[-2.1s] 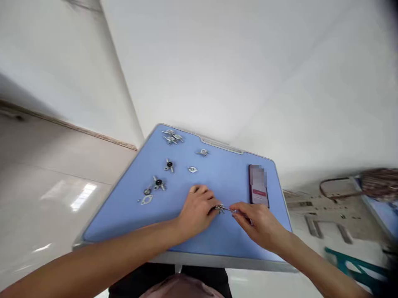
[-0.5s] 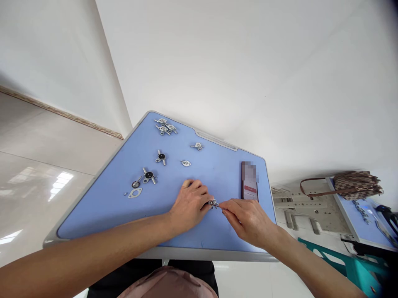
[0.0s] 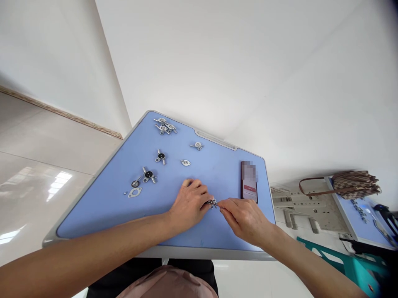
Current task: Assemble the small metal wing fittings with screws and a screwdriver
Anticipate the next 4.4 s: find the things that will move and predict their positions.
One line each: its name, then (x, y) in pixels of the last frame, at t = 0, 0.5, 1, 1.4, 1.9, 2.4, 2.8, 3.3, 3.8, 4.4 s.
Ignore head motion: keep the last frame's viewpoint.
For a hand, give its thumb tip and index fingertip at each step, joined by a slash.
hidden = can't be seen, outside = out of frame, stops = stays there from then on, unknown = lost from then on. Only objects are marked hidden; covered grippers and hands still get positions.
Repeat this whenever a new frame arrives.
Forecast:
right hand: (224, 208)/(219, 209) (218, 217)/(219, 208) (221, 214)/(226, 209) (222, 206)/(223, 202) (227, 206)/(225, 204) (230, 207)/(225, 208) (224, 210)/(229, 206) (223, 207)/(227, 203) (223, 213)/(226, 206) (232, 212)/(223, 211)

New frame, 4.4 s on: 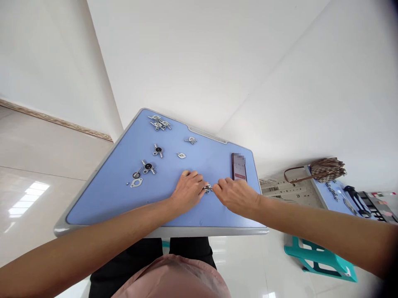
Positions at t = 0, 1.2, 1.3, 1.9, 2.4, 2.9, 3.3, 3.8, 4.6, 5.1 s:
small clear-handled screwdriver: (212, 188) (216, 190) (218, 194) (224, 170) (221, 166) (230, 164) (229, 166) (227, 163) (222, 161) (220, 161)
metal wing fitting with silver plate: (207, 189) (209, 189) (210, 193) (215, 179) (216, 181) (210, 176) (185, 140) (178, 137) stops
left hand: (204, 186)/(206, 187) (205, 190)/(208, 190) (205, 190)/(208, 189) (212, 180)/(210, 171) (212, 183)/(207, 178) (200, 177)/(202, 167) (171, 139)/(173, 137) (168, 136)/(169, 136) (133, 181)/(137, 174) (135, 182)/(139, 180)
right hand: (226, 193)/(218, 194) (216, 187)/(221, 193) (219, 186)/(224, 193) (217, 175)/(215, 177) (214, 172)/(210, 176) (227, 167)/(216, 169) (227, 167)/(216, 170) (224, 166)/(215, 169) (219, 164)/(213, 166) (219, 165)/(215, 168)

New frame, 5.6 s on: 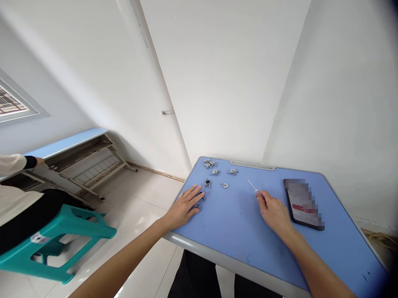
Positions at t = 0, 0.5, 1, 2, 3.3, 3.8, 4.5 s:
small clear-handled screwdriver: (256, 190) (259, 190) (264, 196) stops
metal wing fitting with black center: (203, 196) hidden hidden (241, 213) (245, 213) (244, 212) (242, 210)
small round metal cap: (195, 202) (195, 202) (195, 202) (195, 202) (252, 205) (248, 209) (241, 207)
left hand: (198, 208)/(205, 194) (213, 219)/(222, 204) (246, 235)/(252, 215) (228, 201)/(229, 205) (240, 209)/(244, 212) (237, 210)/(241, 212) (237, 207)/(240, 211)
right hand: (259, 196)/(257, 199) (263, 196)/(262, 199) (268, 201)/(271, 201) (244, 217)/(238, 209) (254, 207)/(248, 206) (251, 210)/(247, 207) (247, 211)/(244, 211)

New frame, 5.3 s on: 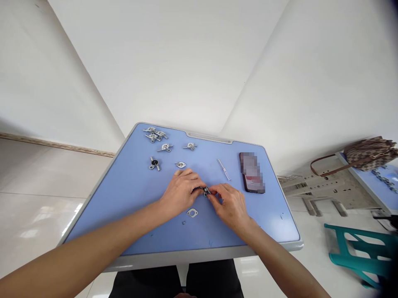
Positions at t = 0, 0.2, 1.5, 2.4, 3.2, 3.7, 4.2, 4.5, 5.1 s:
oval metal flange plate: (192, 213) (192, 213) (192, 213) (191, 212) (215, 209) (212, 201) (208, 191) stops
left hand: (201, 188)/(205, 190) (201, 188)/(206, 188) (202, 188)/(207, 189) (195, 179)/(201, 175) (197, 184)/(202, 181) (200, 189)/(206, 186) (199, 190)/(207, 186) (200, 191)/(207, 189) (206, 191)/(209, 189)
right hand: (210, 194)/(208, 193) (209, 194)/(208, 194) (210, 193)/(211, 196) (195, 214)/(191, 207) (216, 209)/(212, 210) (223, 203)/(210, 198) (214, 192)/(211, 192) (213, 188)/(211, 187) (215, 188)/(212, 190)

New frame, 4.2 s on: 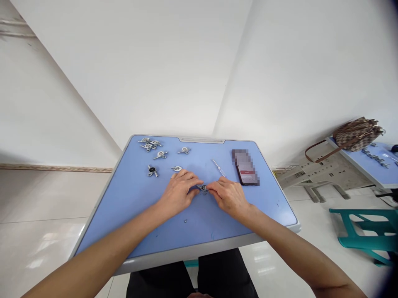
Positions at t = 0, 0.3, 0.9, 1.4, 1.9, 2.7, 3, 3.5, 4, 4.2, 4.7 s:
left hand: (197, 189)/(203, 184) (198, 190)/(204, 187) (203, 189)/(206, 187) (204, 188)/(205, 188) (204, 192)/(203, 191) (202, 192)/(202, 192) stops
right hand: (211, 189)/(208, 189) (210, 186)/(207, 185) (211, 185)/(209, 187) (209, 188)/(206, 188) (213, 189)/(209, 186) (212, 193)/(211, 196) (211, 194)/(211, 198) (203, 214)/(199, 218) (191, 220)/(187, 222) (189, 219)/(182, 217) (194, 215)/(192, 219)

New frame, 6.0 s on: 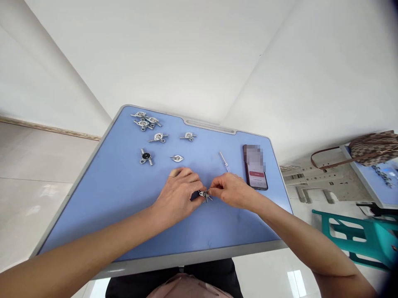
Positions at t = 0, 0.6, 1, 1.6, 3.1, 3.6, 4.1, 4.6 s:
small clear-handled screwdriver: (224, 161) (226, 165) (224, 165) (225, 195) (214, 193) (211, 190) (217, 190) (217, 189)
right hand: (211, 191)/(214, 199) (227, 179)/(228, 188) (230, 173)/(229, 169) (242, 198)/(231, 197) (232, 201)/(223, 200) (226, 189)/(222, 193) (226, 191)/(228, 189) (220, 194)/(231, 190)

